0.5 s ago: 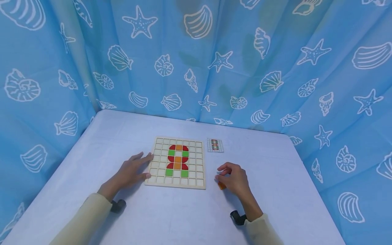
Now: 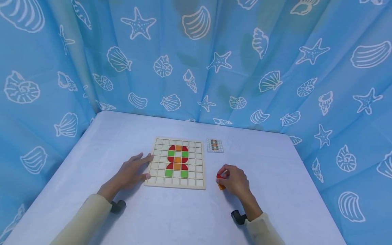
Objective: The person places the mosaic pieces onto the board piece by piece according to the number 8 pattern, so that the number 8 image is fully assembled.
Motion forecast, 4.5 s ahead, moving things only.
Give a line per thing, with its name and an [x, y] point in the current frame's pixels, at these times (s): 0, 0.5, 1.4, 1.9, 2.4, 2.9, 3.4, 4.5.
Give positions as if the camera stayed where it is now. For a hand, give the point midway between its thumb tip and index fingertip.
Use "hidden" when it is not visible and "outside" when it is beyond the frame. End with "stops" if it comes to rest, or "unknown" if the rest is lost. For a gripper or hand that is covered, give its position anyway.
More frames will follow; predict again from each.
red quarter-circle mosaic piece: [219, 176] [211, 173] [178, 179] [168, 180] stops
right hand: [220, 175] [211, 172] [182, 175] [174, 176] [174, 176] [188, 173] [209, 176] [218, 180]

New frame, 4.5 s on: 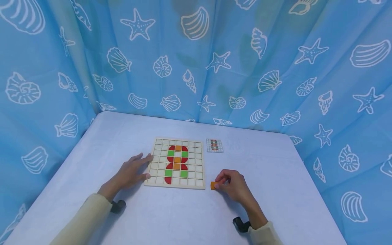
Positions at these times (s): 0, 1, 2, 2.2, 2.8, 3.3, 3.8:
orange square mosaic piece: [214, 185] [180, 180] [176, 181] stops
right hand: [218, 180] [185, 175] [182, 177] [187, 176] [208, 172] [227, 170] [232, 170]

